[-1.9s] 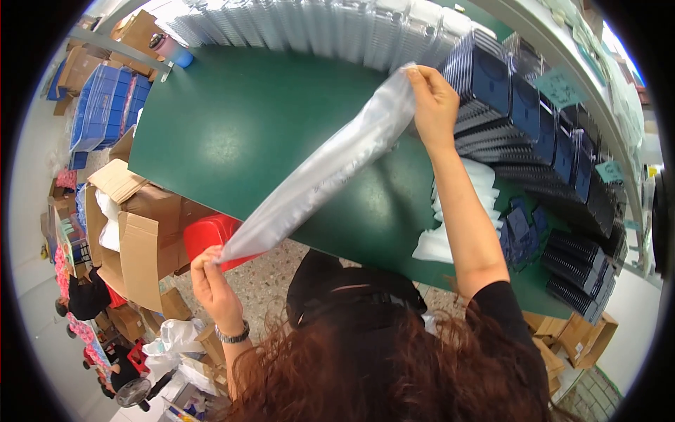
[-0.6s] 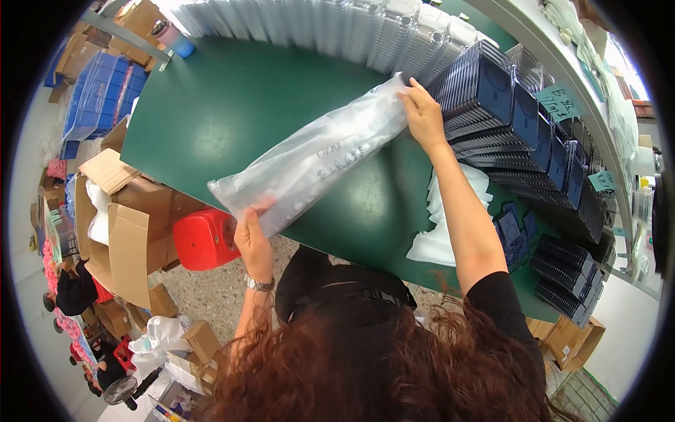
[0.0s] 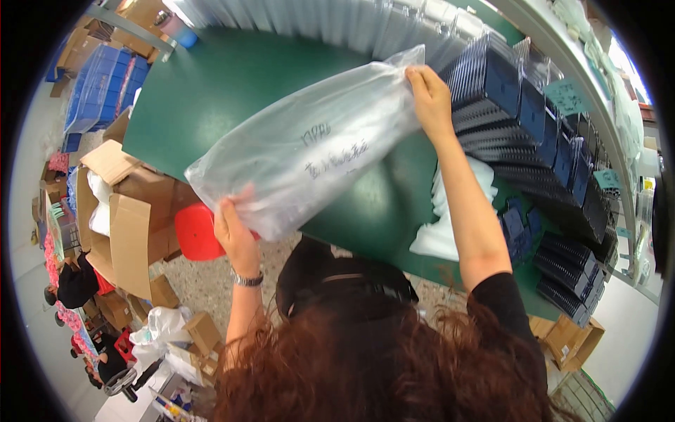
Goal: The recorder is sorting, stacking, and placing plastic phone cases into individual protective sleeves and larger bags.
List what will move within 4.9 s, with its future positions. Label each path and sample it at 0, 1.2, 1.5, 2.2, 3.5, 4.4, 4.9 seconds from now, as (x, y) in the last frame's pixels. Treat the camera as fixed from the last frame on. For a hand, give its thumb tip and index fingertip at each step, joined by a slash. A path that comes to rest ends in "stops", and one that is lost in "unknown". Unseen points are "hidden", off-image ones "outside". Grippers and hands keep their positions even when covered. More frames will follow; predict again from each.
large clear plastic bag: (311, 148) (280, 136) (275, 132) (285, 123) (248, 116) (245, 129) (225, 110)
row of phone cases in white sleeves: (327, 169) (326, 165) (319, 160) (326, 156) (311, 154) (321, 154) (314, 157)
left hand: (218, 208)/(237, 204) (243, 164)/(252, 174) (235, 178)/(248, 181) (295, 59)/(300, 59) (313, 77)/(314, 73) (218, 123)/(201, 114) (219, 173)/(219, 171)
right hand: (423, 68)/(418, 71) (299, 67)/(310, 69) (294, 58)/(308, 62) (366, 81)/(371, 91) (315, 74)/(320, 79) (343, 82)/(350, 91) (368, 90)/(378, 95)

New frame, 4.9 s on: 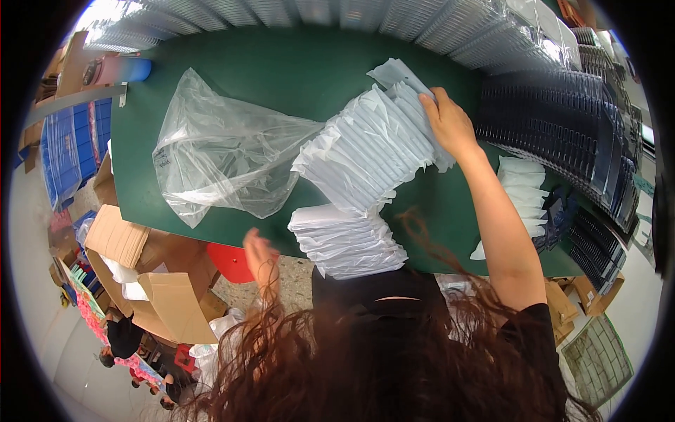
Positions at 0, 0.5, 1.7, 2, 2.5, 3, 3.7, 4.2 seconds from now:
row of phone cases in white sleeves: (356, 174) (368, 169) (390, 151) stops
bunch of empty white sleeves: (523, 200) (523, 200) (523, 200) (523, 200) (516, 215) (517, 231) (531, 219) (502, 199)
left hand: (255, 232)/(250, 223) (339, 205)/(324, 187) (355, 255)/(380, 221) (408, 263)/(427, 229) (511, 186)/(508, 152) (502, 242)/(530, 211) (515, 234)/(523, 206) (503, 253)/(532, 244)
right hand: (423, 97)/(429, 95) (387, 75)/(393, 73) (472, 255)/(479, 239) (495, 257)/(516, 233) (498, 249)/(514, 218) (491, 243)/(517, 228) (489, 233)/(511, 220) (500, 212)/(509, 200)

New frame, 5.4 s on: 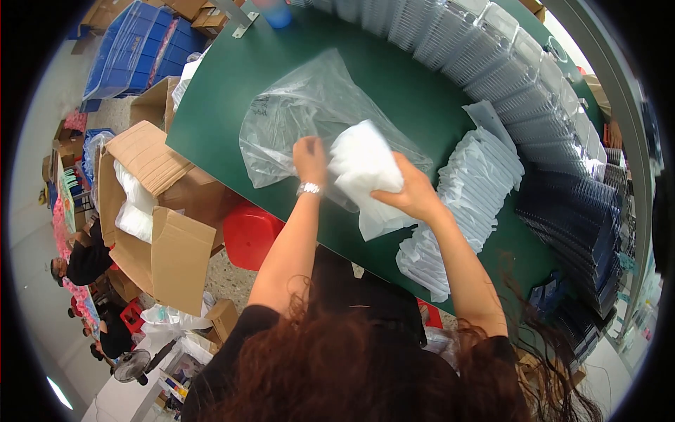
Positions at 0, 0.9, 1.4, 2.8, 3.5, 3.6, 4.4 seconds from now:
large clear plastic bag: (306, 121) (314, 105) (336, 116) stops
bunch of empty white sleeves: (369, 174) (315, 82) (342, 94) stops
dark blue phone case: hidden hidden hidden (455, 294) (467, 288) (500, 281) (532, 290)
left hand: (322, 142)/(311, 138) (286, 186)/(291, 181) (384, 256)/(392, 244) (390, 260)/(391, 253) (382, 250)/(380, 249) (388, 249)/(387, 245) (386, 250)/(385, 246)
right hand: (379, 194)/(388, 155) (305, 87)/(316, 70) (480, 277)/(482, 273) (444, 288)/(445, 280) (483, 293)/(482, 290) (502, 299)/(502, 299) (473, 288)/(477, 283)

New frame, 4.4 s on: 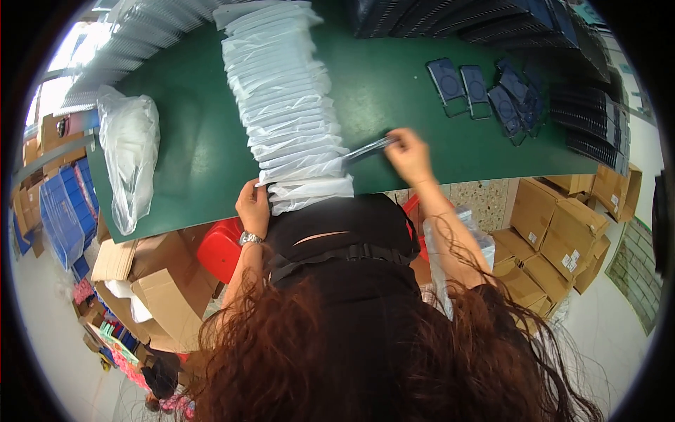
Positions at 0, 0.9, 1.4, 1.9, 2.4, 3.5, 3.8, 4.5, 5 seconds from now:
dark blue phone case: (368, 150) (447, 69) stops
dark blue phone case: hidden hidden hidden hidden hidden (346, 146) (340, 144) (490, 142) (498, 143)
left hand: (263, 183)/(262, 181) (250, 181)/(250, 187) (242, 172)/(243, 176) (252, 171)/(255, 169) (262, 175)/(260, 166) (262, 172)/(259, 165) (259, 172)/(258, 172) (250, 166)/(249, 160) (258, 160)/(256, 158)
right hand: (392, 143)/(393, 134) (328, 168)/(327, 151) (353, 151)/(355, 142) (433, 114)/(437, 107) (341, 159)/(341, 150) (341, 153)/(339, 143) (334, 154)/(335, 142) (496, 146)/(502, 147) (338, 151)/(338, 134)

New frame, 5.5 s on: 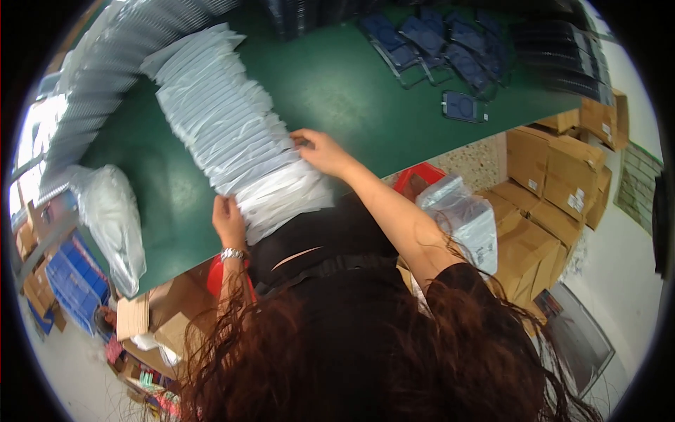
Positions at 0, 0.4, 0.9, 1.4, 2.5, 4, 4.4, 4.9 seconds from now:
dark blue phone case: (299, 143) (303, 160) (367, 140) (413, 104) stops
dark blue phone case: hidden hidden hidden (297, 149) (394, 143) (428, 133) stops
dark blue phone case: hidden hidden hidden hidden hidden (429, 83) (443, 81) (443, 81)
left hand: (230, 197)/(231, 203) (228, 196)/(230, 204) (222, 198)/(229, 207) (227, 191)/(222, 187) (218, 197)/(223, 200) (209, 187)/(214, 184) (220, 185)/(218, 183) (220, 184)/(222, 185)
right hand: (297, 155)/(291, 142) (302, 173)/(291, 155) (395, 128)/(397, 124) (298, 153)/(295, 142) (421, 139)/(422, 136) (431, 76)/(442, 70) (279, 151)/(281, 138) (288, 161)/(291, 152)

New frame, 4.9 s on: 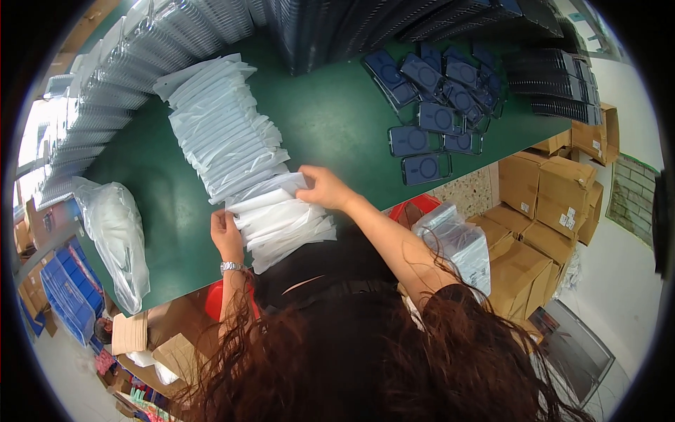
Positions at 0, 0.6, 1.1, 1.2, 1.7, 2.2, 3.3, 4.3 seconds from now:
dark blue phone case: (304, 181) (432, 88) (461, 95) stops
dark blue phone case: hidden hidden (300, 165) (298, 165) (296, 178) (402, 110) (458, 82) (458, 82)
left hand: (227, 211)/(229, 212) (210, 215)/(221, 215) (227, 209)/(218, 197) (225, 209)/(220, 200) (225, 208)/(225, 204) (216, 210)/(218, 204) (210, 207)/(212, 206) (223, 197)/(220, 193)
right hand: (295, 193)/(298, 184) (458, 93)/(459, 88) (290, 173)/(290, 161) (284, 174)/(286, 162) (293, 185)/(295, 175) (435, 110)/(435, 99) (331, 141)/(333, 133) (289, 170)/(281, 158)

